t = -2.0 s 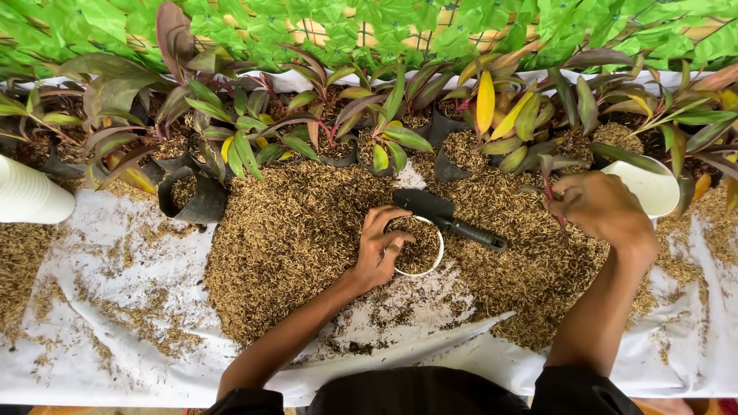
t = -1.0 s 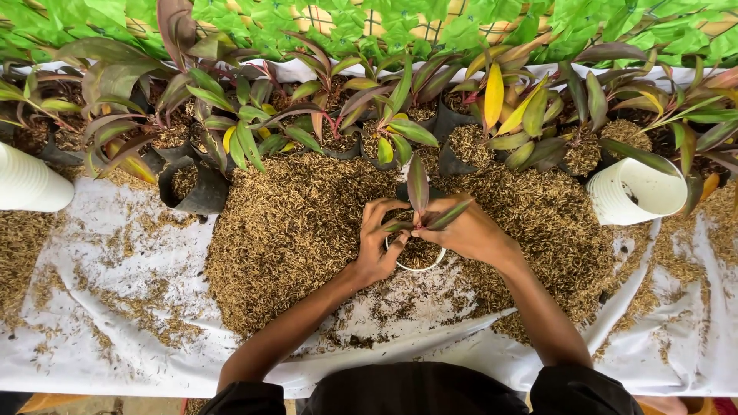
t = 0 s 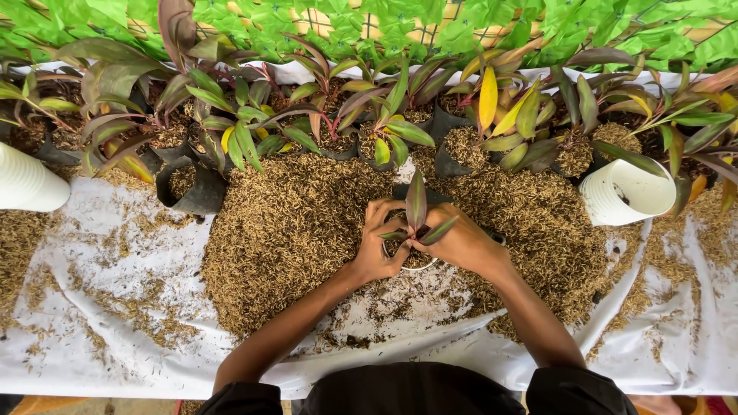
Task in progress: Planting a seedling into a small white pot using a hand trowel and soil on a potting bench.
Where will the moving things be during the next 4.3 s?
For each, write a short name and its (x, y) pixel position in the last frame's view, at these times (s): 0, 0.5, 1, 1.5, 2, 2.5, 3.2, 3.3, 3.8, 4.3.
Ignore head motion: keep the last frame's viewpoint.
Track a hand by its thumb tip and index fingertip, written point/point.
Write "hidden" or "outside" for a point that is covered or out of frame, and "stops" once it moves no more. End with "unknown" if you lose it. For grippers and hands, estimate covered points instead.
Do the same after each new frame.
black hand trowel: (438, 203) (438, 203) (444, 183) (414, 180) (419, 173) (425, 170) (469, 163) (464, 158) (474, 156) (434, 164)
right hand: (411, 249)/(410, 247) (466, 231)/(476, 214) (478, 213)/(474, 207) (430, 198)/(423, 185) (425, 181)/(421, 173) (439, 178)/(431, 169) (500, 188)/(494, 167) (499, 190)/(493, 169) (517, 183)/(512, 162) (436, 184)/(438, 174)

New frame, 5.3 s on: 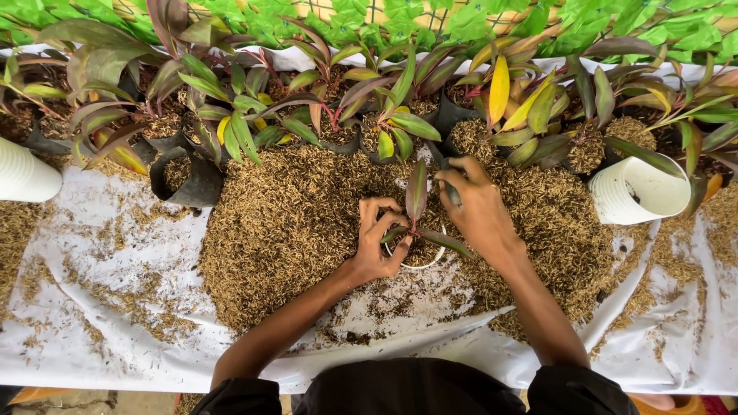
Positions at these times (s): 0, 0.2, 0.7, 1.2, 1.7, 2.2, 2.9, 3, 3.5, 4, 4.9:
small seedling with purple-green leaves: (415, 228) (415, 228) (414, 229) (415, 231) (415, 231) (415, 231) (415, 231) (415, 231) (424, 261) (427, 237) (420, 225)
black hand trowel: (446, 175) (440, 171) (466, 168) (467, 181) (433, 192) (436, 185) (481, 191) (477, 199) (475, 192) (472, 193) (458, 192)
left hand: (407, 239)/(404, 230) (408, 239)/(404, 230) (407, 239)/(404, 230) (403, 239)/(384, 214) (399, 236)/(376, 207) (401, 237)/(376, 208) (402, 238)/(382, 209) (404, 235)/(385, 209) (408, 252)/(392, 217) (416, 237)/(386, 205) (416, 229)/(385, 205)
right hand: (444, 195)/(437, 185) (451, 193)/(440, 184) (480, 179)/(470, 168) (484, 189)/(473, 178) (454, 199)/(439, 188) (454, 189)/(440, 176) (516, 202)/(502, 178) (510, 207)/(495, 189) (507, 196)/(493, 179) (502, 194)/(489, 179) (492, 193)/(477, 182)

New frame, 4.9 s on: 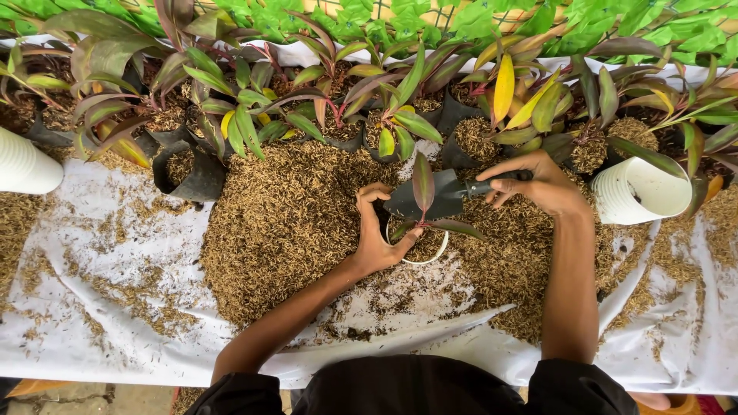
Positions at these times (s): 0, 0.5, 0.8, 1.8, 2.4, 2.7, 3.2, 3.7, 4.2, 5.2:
black hand trowel: (460, 190) (455, 193) (457, 192) (465, 189) (506, 179) (486, 184) (429, 191) (434, 185) (495, 188) (475, 200)
left hand: (419, 226)/(388, 201) (418, 225)/(387, 200) (418, 224)/(387, 202) (416, 225)/(390, 201) (415, 230)/(396, 200) (419, 229)/(401, 201) (418, 228)/(401, 203) (413, 231)/(395, 209) (416, 233)/(408, 203) (410, 233)/(422, 203)
right hand: (495, 191)/(479, 180) (486, 194)/(472, 185) (488, 191)/(473, 181) (498, 190)/(481, 180) (538, 188)/(522, 175) (510, 196)/(492, 183) (437, 205)/(418, 192) (461, 196)/(440, 180) (528, 199)/(503, 181) (489, 198)/(495, 184)

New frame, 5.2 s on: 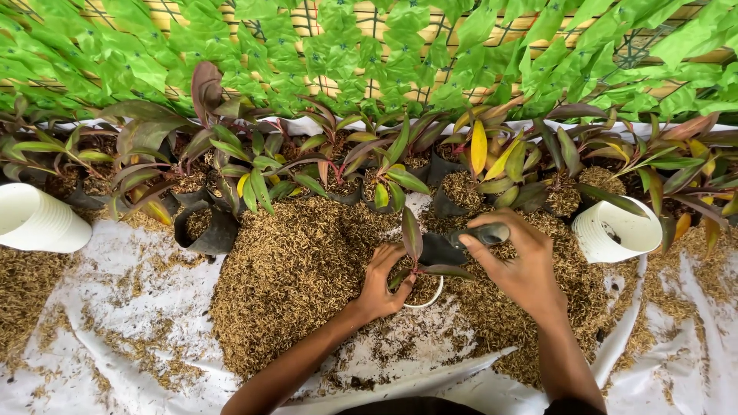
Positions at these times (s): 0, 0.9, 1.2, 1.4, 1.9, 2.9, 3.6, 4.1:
black hand trowel: (459, 242) (460, 245) (457, 241) (476, 227) (497, 230) (447, 291) (528, 248) (482, 231)
left hand: (407, 277)/(417, 249) (408, 280)/(413, 248) (412, 281)/(407, 241) (405, 289)/(406, 239) (379, 231)/(399, 230) (407, 226)/(412, 225) (381, 259)/(397, 236) (376, 245)/(383, 222)
right hand: (471, 239)/(474, 227) (466, 251)/(467, 237) (464, 240)/(467, 232) (490, 225)/(494, 218) (533, 224)/(541, 225) (467, 281)/(469, 287) (534, 237)/(532, 237) (487, 227)/(492, 226)

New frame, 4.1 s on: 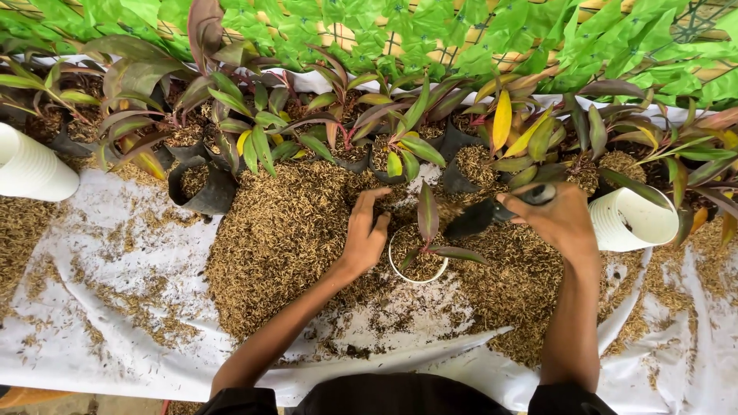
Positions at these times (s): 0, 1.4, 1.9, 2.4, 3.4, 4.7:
black hand trowel: (496, 209) (423, 207) (422, 200) (442, 190) (489, 206) (480, 207)
left hand: (382, 215)/(390, 191) (394, 213)/(386, 188) (389, 214)/(380, 189) (386, 196)/(385, 172) (403, 236)/(415, 217) (395, 233)/(416, 222)
right hand: (502, 205)/(506, 204) (441, 221)/(431, 205) (434, 197)/(431, 189) (465, 181)/(458, 178) (512, 204)/(503, 196) (507, 208)/(498, 193)

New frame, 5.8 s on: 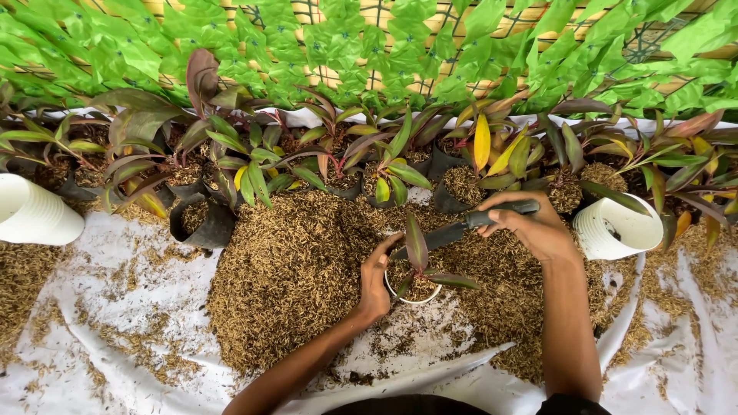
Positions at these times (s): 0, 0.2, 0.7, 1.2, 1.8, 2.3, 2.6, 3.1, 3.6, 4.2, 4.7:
black hand trowel: (465, 225) (464, 224) (461, 222) (463, 222) (478, 223) (487, 231) (486, 232) (485, 223) (472, 220) (462, 227) (466, 225)
left hand: (386, 264)/(401, 235) (384, 261)/(399, 232) (380, 261)/(399, 232) (380, 259)/(397, 231) (417, 283)/(404, 233) (415, 275)/(401, 235) (415, 274)/(401, 236) (406, 265)/(400, 234) (400, 266)/(396, 233) stops
right hand: (492, 220)/(478, 208) (492, 218)/(478, 208) (485, 212)/(474, 207) (485, 210)/(477, 207) (503, 204)/(495, 202) (509, 209)/(499, 204) (509, 210)/(499, 204) (509, 202)/(502, 198) (496, 201)/(490, 198) (483, 205)/(476, 205) (486, 203)/(481, 201)

